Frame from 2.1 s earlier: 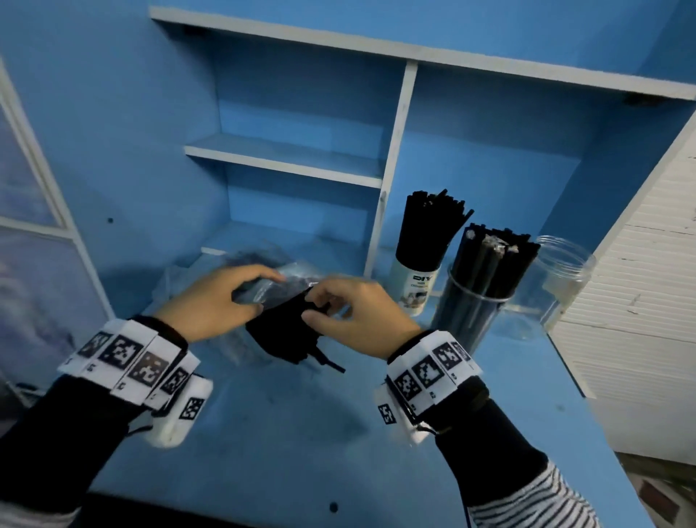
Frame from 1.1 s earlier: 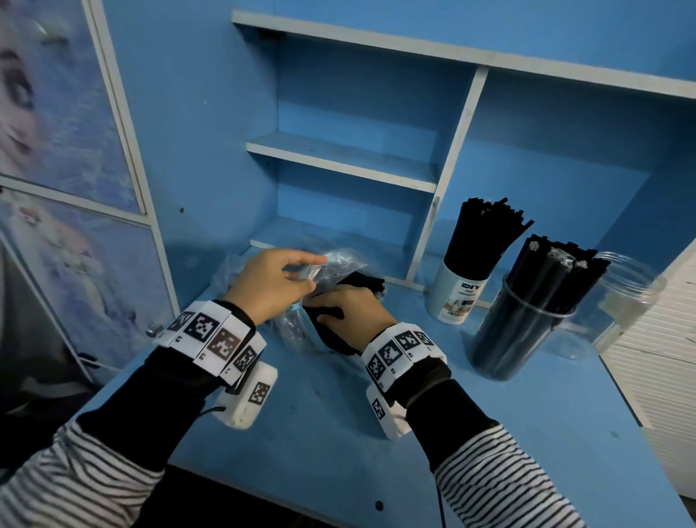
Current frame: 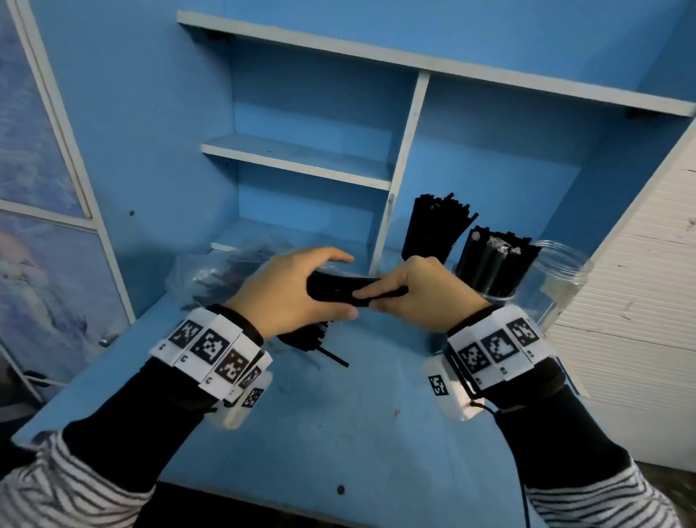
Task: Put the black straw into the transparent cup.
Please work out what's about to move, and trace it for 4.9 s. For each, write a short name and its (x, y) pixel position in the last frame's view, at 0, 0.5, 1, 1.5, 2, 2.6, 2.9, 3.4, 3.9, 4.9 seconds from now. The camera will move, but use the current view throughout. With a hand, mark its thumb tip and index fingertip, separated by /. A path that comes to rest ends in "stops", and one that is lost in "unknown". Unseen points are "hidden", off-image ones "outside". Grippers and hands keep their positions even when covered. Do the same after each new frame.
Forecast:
transparent cup filled with black straws: (478, 305) (478, 305) (478, 305) (478, 305) (478, 305) (479, 319) (477, 318) (475, 318) (475, 319) (479, 322)
bundle of black straws: (343, 288) (432, 278) (421, 316) (417, 312) (462, 302) (573, 202) (555, 210) (528, 240) (526, 250) (526, 250)
left hand: (360, 310)/(353, 261) (442, 294)/(417, 302) (453, 321)/(442, 329) (438, 332)/(416, 352) (489, 352)/(453, 354) (498, 317)/(470, 257) (498, 316)/(465, 268) (499, 313)/(463, 267) (498, 314)/(462, 265) (505, 318)/(468, 265)
right hand: (370, 302)/(351, 292) (441, 237)/(445, 195) (427, 249)/(423, 271) (410, 277)/(409, 245) (438, 283)/(440, 280) (547, 181)/(553, 199) (536, 191)/(548, 205) (505, 225)/(511, 235) (519, 199)/(568, 139) (488, 280)/(505, 255)

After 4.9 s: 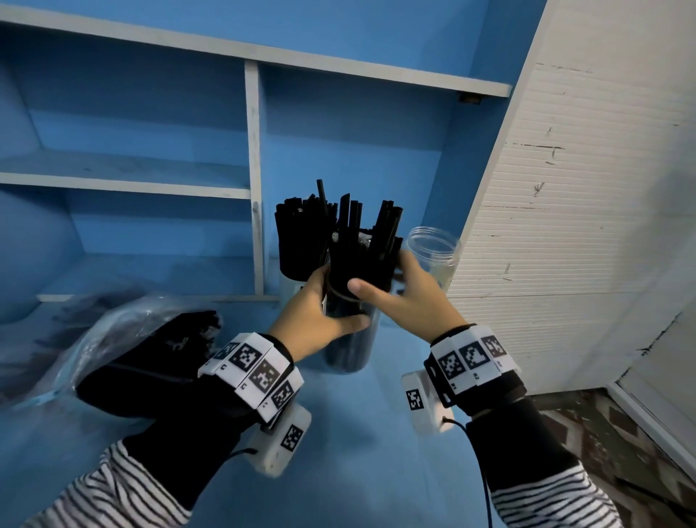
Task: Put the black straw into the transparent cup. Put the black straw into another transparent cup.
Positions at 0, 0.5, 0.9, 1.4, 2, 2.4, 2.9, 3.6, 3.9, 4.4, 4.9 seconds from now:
transparent cup filled with black straws: (351, 332) (352, 329) (353, 331) (354, 331) (358, 334) (365, 338) (356, 326) (376, 288) (376, 286) (371, 277) (371, 277)
clear plastic jar with threaded rim: (428, 267) (428, 267) (428, 267) (428, 267) (428, 267) (428, 267) (428, 267) (424, 275) (430, 279) (416, 306) (334, 318)
clear plastic bag of black straws: (107, 359) (107, 359) (107, 359) (107, 359) (107, 359) (107, 359) (107, 359) (107, 359) (107, 359) (107, 359) (132, 357)
bundle of black straws: (368, 261) (372, 258) (378, 260) (380, 263) (382, 275) hidden hidden hidden hidden hidden hidden
left hand: (378, 320)/(343, 267) (351, 216)/(345, 169) (365, 228)/(373, 205) (362, 234)/(368, 209) (379, 250)/(391, 230) (384, 286)/(382, 227) (367, 312)/(322, 255) (388, 274)/(356, 241) (388, 271)/(350, 238) (339, 315)/(326, 284) (153, 345)/(168, 323)
right hand: (351, 285)/(375, 251) (352, 295)/(364, 270) (351, 294)/(363, 271) (350, 294)/(363, 269) (354, 296)/(364, 271) (356, 297)/(364, 269) (400, 276)/(418, 241) (412, 259)/(452, 238) (420, 262)/(453, 250) (402, 290)/(442, 270) (315, 308)/(360, 268)

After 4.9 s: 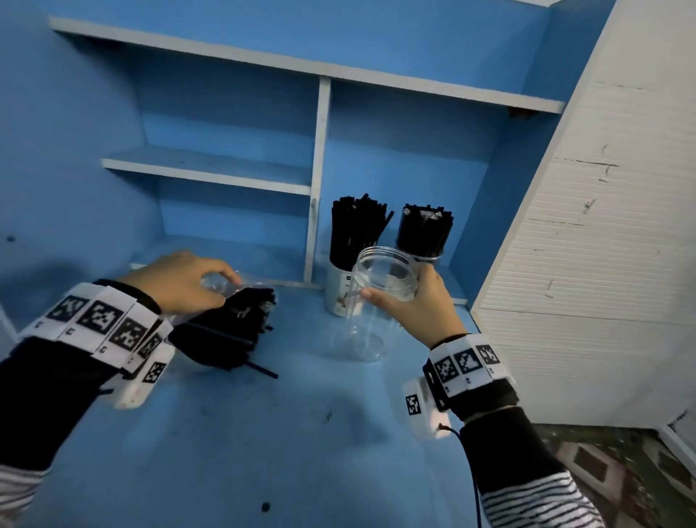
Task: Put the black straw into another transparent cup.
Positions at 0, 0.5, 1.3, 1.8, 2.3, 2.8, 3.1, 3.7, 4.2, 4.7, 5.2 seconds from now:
clear plastic jar with threaded rim: (376, 304) (355, 306) (367, 297) stops
clear plastic bag of black straws: (201, 321) (207, 321) (183, 305) (175, 312) (169, 310) (159, 309) stops
bundle of black straws: hidden hidden hidden hidden (232, 300) (255, 292) (290, 299) (269, 294) (268, 297) (301, 268) (325, 324)
left hand: (230, 305)/(239, 291) (217, 290)/(232, 282) (191, 284)/(213, 255) (197, 287)/(215, 256) (190, 278)/(210, 253) (250, 308)/(261, 256) (298, 312)/(299, 292) (287, 300)/(276, 299) (292, 306)/(282, 305) (337, 260)/(325, 277) (354, 331)/(349, 327)
right hand: (362, 292)/(403, 263) (345, 266)/(360, 247) (231, 290)/(225, 280) (219, 315)/(207, 293) (229, 299)/(217, 287) (280, 302)/(267, 288) (300, 306)/(287, 288) (291, 335)/(308, 323) (309, 326)/(305, 326) (332, 181)/(313, 166) (301, 279)/(297, 255)

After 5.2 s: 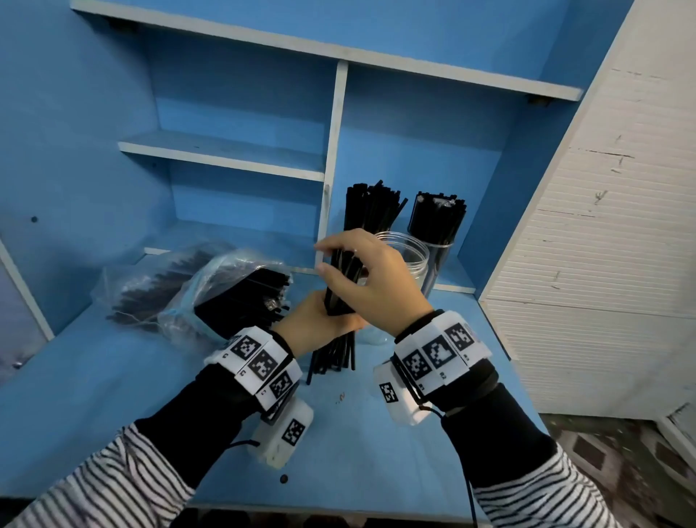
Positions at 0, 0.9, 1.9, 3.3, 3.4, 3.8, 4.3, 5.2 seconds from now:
clear plastic jar with threaded rim: (397, 278) hidden (405, 298) stops
bundle of black straws: (339, 308) (371, 279) (412, 256) (402, 273) stops
left hand: (368, 315)/(363, 311) (404, 326)/(379, 330) (425, 295)/(401, 248) (246, 263)/(249, 242) (239, 272)/(243, 253) (219, 281)/(235, 266) (232, 265)/(251, 244) (222, 260)/(242, 238)
right hand: (320, 262)/(316, 238) (338, 272)/(338, 267) (390, 238)/(412, 248) (317, 334)/(319, 315) (319, 340)/(319, 322) (297, 343)/(303, 327) (248, 293)/(241, 282) (253, 288)/(237, 275)

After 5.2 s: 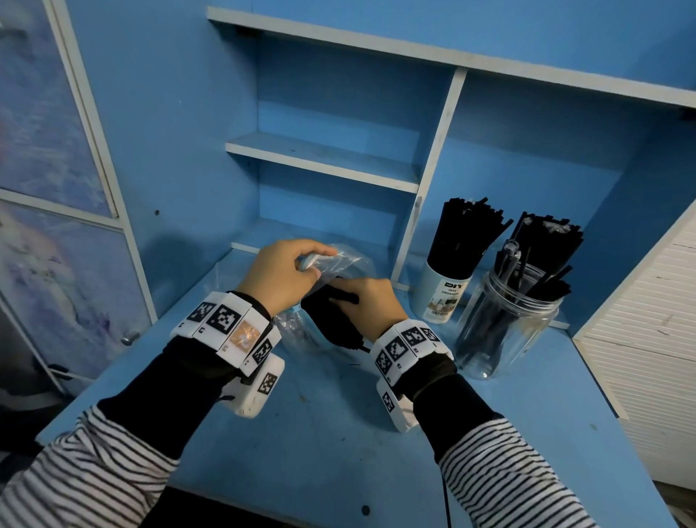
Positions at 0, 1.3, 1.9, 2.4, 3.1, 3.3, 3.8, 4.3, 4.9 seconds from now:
bundle of black straws: (332, 299) (448, 290) (446, 322) (443, 342) (440, 340) (436, 340) (470, 316) (596, 237) (635, 199)
left hand: (315, 268)/(337, 248) (463, 308)/(424, 317) (482, 326)/(471, 330) (480, 350)/(465, 356) (473, 355)/(455, 352) (463, 359)/(447, 359) (502, 342)/(485, 360) (559, 321)/(537, 270) (551, 326)/(523, 268)
right hand: (338, 298)/(323, 282) (481, 248)/(484, 218) (451, 247)/(448, 227) (435, 271)/(442, 267) (428, 283)/(424, 254) (434, 283)/(430, 271) (467, 302)/(489, 232) (570, 212)/(573, 219) (629, 157)/(639, 176)

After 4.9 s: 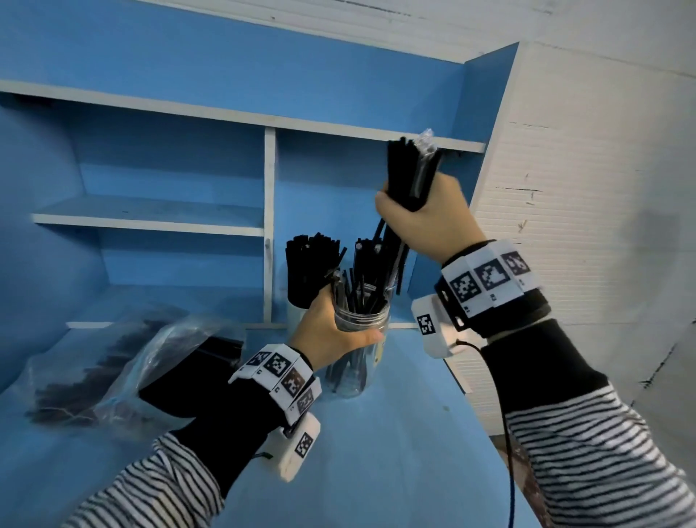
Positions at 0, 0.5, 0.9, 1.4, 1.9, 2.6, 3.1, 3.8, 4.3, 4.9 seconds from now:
clear plastic bag of black straws: (136, 370) (136, 370) (136, 370) (136, 370) (136, 370) (139, 385) (142, 373) (136, 368) (131, 374) (105, 373)
bundle of black straws: (397, 223) (364, 292) (359, 301) (358, 309) (355, 310) hidden hidden hidden hidden hidden
bundle of black straws: hidden hidden hidden hidden hidden hidden hidden (188, 360) (198, 346) (257, 345)
left hand: (382, 334)/(355, 289) (378, 337)/(352, 290) (378, 336)/(354, 288) (378, 333)/(352, 285) (376, 337)/(348, 282) (154, 374)/(185, 345) (147, 348)/(165, 324) (150, 335)/(167, 307) (151, 341)/(168, 311) (269, 379)/(274, 324)
right hand: (381, 193)/(397, 205) (337, 269)/(355, 275) (343, 273)/(358, 276) (349, 254)/(348, 235) (351, 259)/(352, 280) (216, 355)/(197, 359) (174, 385)/(173, 354) (190, 361)/(172, 352) (215, 349)/(200, 339) (265, 361)/(248, 350)

